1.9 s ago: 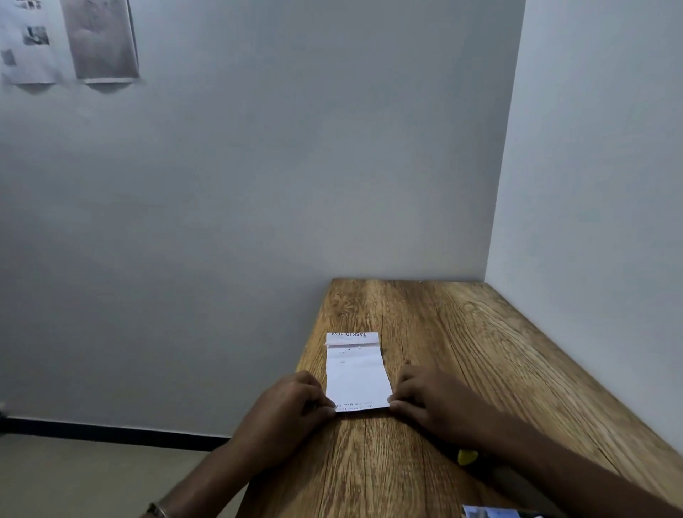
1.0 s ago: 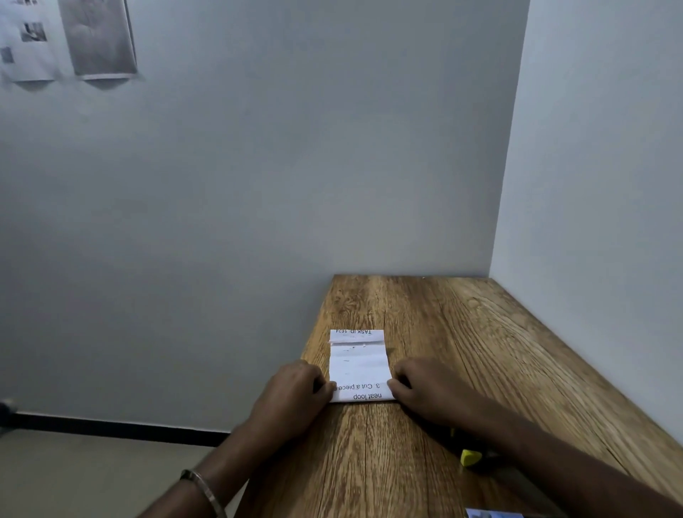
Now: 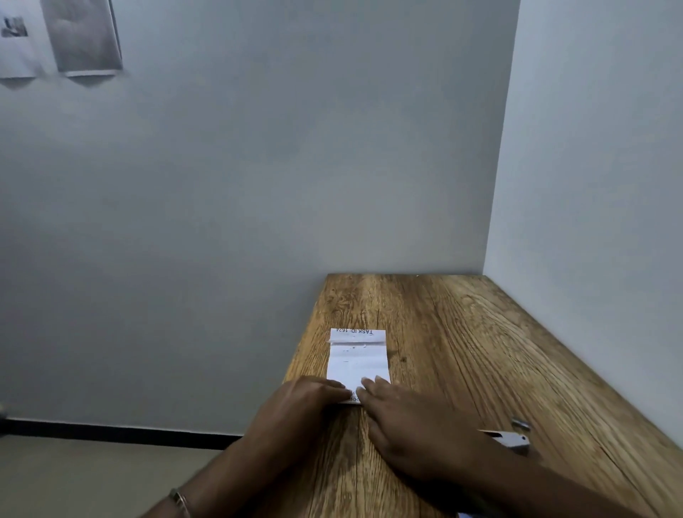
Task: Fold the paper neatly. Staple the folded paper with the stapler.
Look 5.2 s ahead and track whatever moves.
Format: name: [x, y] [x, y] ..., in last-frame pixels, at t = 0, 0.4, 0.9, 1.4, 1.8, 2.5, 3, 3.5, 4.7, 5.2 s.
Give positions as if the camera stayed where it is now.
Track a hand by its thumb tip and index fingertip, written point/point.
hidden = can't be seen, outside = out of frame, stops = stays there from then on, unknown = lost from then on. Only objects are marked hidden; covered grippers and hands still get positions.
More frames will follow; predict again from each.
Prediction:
white printed paper: [357, 363] [358, 362] [356, 367] [356, 368] [353, 367] [342, 358] [341, 362] [348, 363] [342, 370] [344, 371]
left hand: [330, 401]/[362, 381] [358, 429]/[365, 383] [327, 417]/[343, 388] [333, 403]/[342, 388] [342, 396]/[343, 393] [332, 402]/[325, 409] [341, 401]/[325, 407] [327, 357]/[327, 386] [354, 390]/[354, 391] [352, 389]/[356, 392]
right hand: [368, 414]/[355, 377] [354, 435]/[355, 383] [380, 414]/[369, 383] [388, 400]/[377, 392] [367, 404]/[374, 389] [350, 395]/[352, 399] [375, 389]/[385, 394] [377, 383]/[389, 391] [406, 378]/[411, 379] [448, 364]/[434, 351]

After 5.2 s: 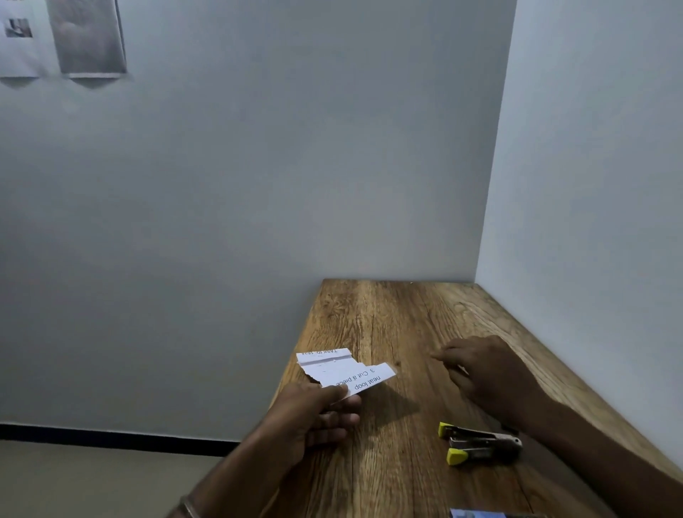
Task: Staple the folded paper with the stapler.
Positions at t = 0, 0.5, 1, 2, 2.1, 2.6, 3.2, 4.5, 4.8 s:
white printed paper: [341, 373] [345, 372] [345, 357] [347, 369] [347, 371] [348, 378] stops
grey stapler with yellow tips: [478, 443] [473, 445] [411, 415] [391, 407] [392, 409] [393, 407] [397, 411] [449, 408] [477, 431]
right hand: [442, 367]/[429, 355] [456, 470]/[449, 435] [393, 379]/[388, 407] [365, 374]/[360, 397] [365, 376]/[359, 396] [366, 375]/[362, 397] [368, 378]/[367, 395] [433, 371]/[418, 396] [446, 406]/[439, 416]

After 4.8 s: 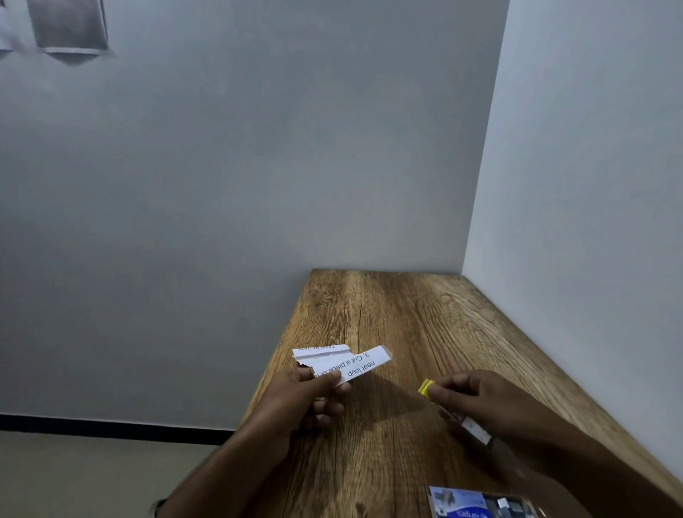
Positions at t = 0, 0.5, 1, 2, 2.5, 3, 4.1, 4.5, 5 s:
white printed paper: [336, 362] [340, 364] [341, 364] [339, 367] [334, 362] [327, 316] [328, 297] stops
grey stapler with yellow tips: [457, 413] [444, 423] [441, 428] [449, 428] stops
left hand: [342, 374]/[345, 378] [346, 379]/[346, 380] [345, 381]/[347, 385] [330, 392]/[340, 381] [326, 398]/[327, 395] [321, 352]/[318, 334] [327, 330]/[320, 312] stops
right hand: [428, 390]/[422, 401] [423, 439]/[415, 408] [419, 425]/[412, 376] [363, 401]/[360, 400] [343, 416]/[348, 401] [335, 360]/[336, 331] [332, 335]/[336, 311] stops

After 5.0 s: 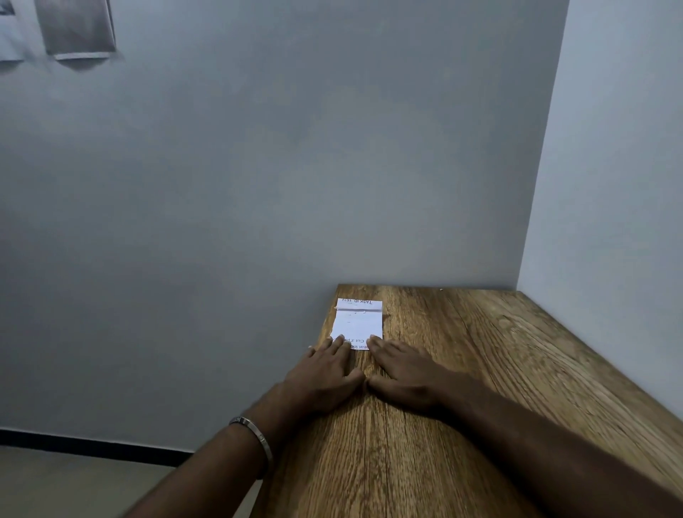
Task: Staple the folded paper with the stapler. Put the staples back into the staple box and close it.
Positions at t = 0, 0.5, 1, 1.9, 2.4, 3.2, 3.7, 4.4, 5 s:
left hand: [362, 367]/[347, 338] [352, 364]/[346, 336] [377, 479]/[386, 424] outside outside outside outside outside outside
right hand: [366, 376]/[369, 338] [370, 381]/[378, 341] [424, 460]/[407, 406] outside outside outside outside outside outside

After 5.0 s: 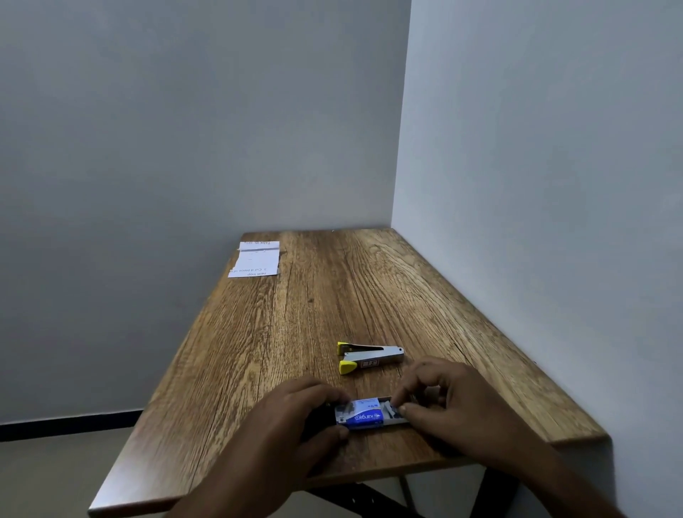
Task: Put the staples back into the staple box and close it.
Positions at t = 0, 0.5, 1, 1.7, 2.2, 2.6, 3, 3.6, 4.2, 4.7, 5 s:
grey stapler with yellow tips: [369, 357] [369, 357] [369, 357] [369, 357] [369, 357] [369, 357] [369, 357] [369, 357] [369, 338] [372, 288] [369, 274]
blue staple box: [374, 413] [374, 412] [369, 411] [356, 416] [356, 415] [371, 343] [377, 346] [377, 346] [373, 325] [374, 278] [372, 265]
left hand: [348, 426]/[356, 391] [348, 422]/[354, 391] [344, 421]/[351, 392] [343, 426]/[350, 395] [341, 426]/[349, 392] [362, 352]/[363, 327] [368, 350]/[369, 332] [363, 360]/[360, 316] [353, 337]/[352, 318] [360, 284]/[356, 267] [359, 270]/[355, 255]
right hand: [401, 408]/[396, 406] [414, 419]/[400, 383] [406, 421]/[393, 393] [379, 429]/[385, 391] [375, 432]/[364, 386] [388, 353]/[378, 327] [394, 354]/[383, 336] [394, 359]/[384, 321] [389, 335]/[378, 318] [386, 285]/[380, 272] [381, 271]/[375, 260]

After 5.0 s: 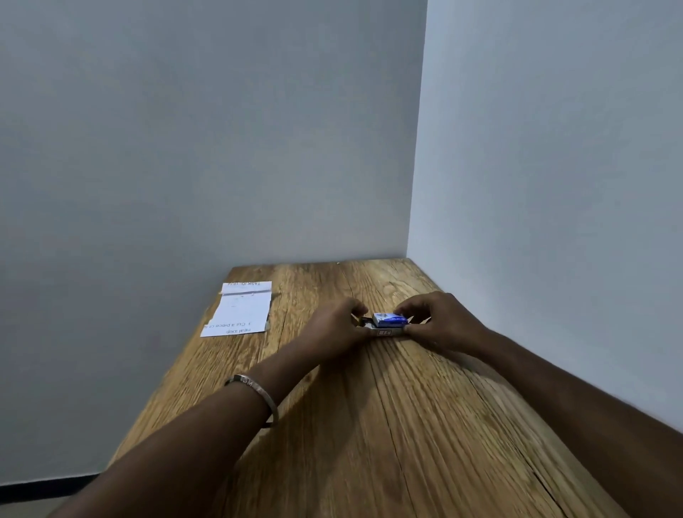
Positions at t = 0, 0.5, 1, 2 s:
grey stapler with yellow tips: [385, 330] [377, 297] stops
blue staple box: [390, 319] [381, 291] stops
left hand: [372, 328]/[366, 306] [366, 298]/[359, 283] [366, 293]/[360, 279] [362, 302]/[347, 280]
right hand: [402, 328]/[393, 312] [394, 298]/[386, 286] [390, 292]/[384, 280] [392, 304]/[398, 272]

